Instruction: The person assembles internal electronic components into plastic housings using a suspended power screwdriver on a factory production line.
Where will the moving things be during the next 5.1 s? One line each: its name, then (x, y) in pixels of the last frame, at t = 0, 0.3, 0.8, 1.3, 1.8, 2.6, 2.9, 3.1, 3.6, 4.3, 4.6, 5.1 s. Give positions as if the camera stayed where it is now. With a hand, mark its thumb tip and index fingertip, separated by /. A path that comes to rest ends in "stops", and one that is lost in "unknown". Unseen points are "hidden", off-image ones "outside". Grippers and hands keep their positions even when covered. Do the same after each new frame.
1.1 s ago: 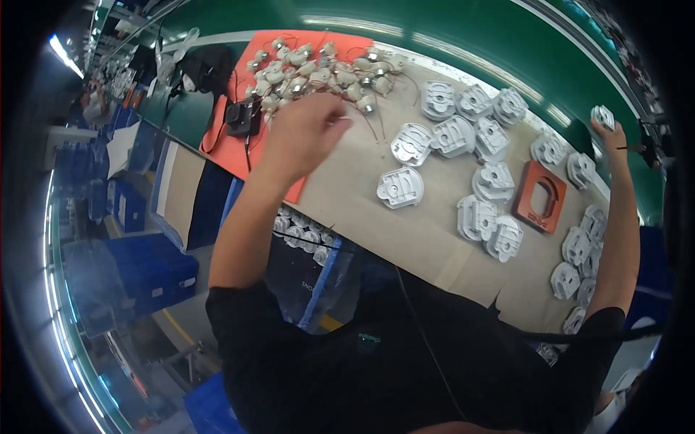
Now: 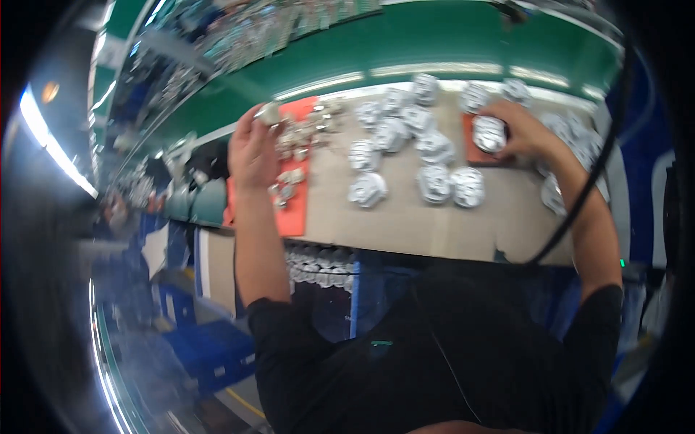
small cream motor with wires: (268, 113) (289, 95) (481, 121) (484, 126) (481, 125) (479, 124) (486, 125) (487, 125) (487, 124) (491, 128) (491, 128) (485, 127)
suspended power screwdriver: (510, 10) (510, 10) (510, 10) (510, 10) (510, 24) (508, 46) (513, 72) (514, 72) (505, 73) (490, 66) (484, 71) (503, 42)
left hand: (257, 121)/(262, 105) (270, 107)/(283, 84) (467, 121)/(482, 115) (474, 128)/(489, 123) (479, 126)/(484, 114) (489, 133)/(493, 116) (486, 132)/(485, 116) (487, 132)/(486, 118) (486, 132)/(484, 113) (476, 149)/(475, 121) (477, 146)/(473, 122) (480, 144)/(475, 122)
right hand: (500, 158)/(479, 113) (498, 157)/(478, 113) (507, 151)/(503, 106) (542, 156)/(548, 123) (563, 127)/(568, 100) outside (506, 6)/outside (509, 6)/outside (494, 9)/(508, 2) outside outside unknown

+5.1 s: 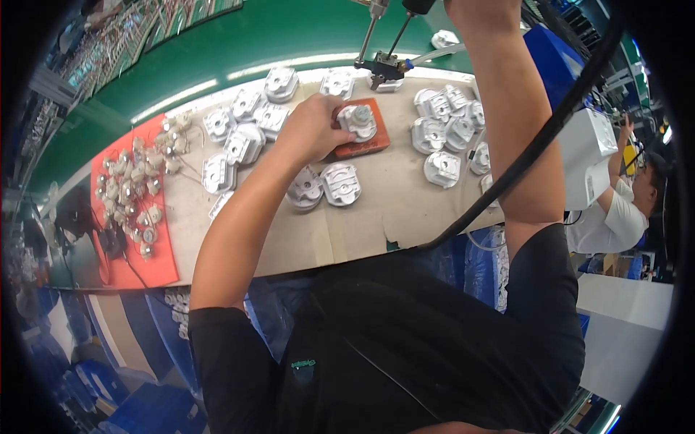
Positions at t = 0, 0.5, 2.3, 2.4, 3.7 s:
white plastic housing: (358, 123) (365, 121) (192, 324) (192, 323) hidden
suspended power screwdriver: (400, 22) outside hidden hidden hidden
white plastic housing: (444, 40) (444, 40) (384, 113) (382, 115) (368, 122)
left hand: (356, 135)/(349, 112) (362, 117)/(359, 103) (189, 322)/(197, 331) (188, 321)/(197, 329) (177, 162)/(169, 151)

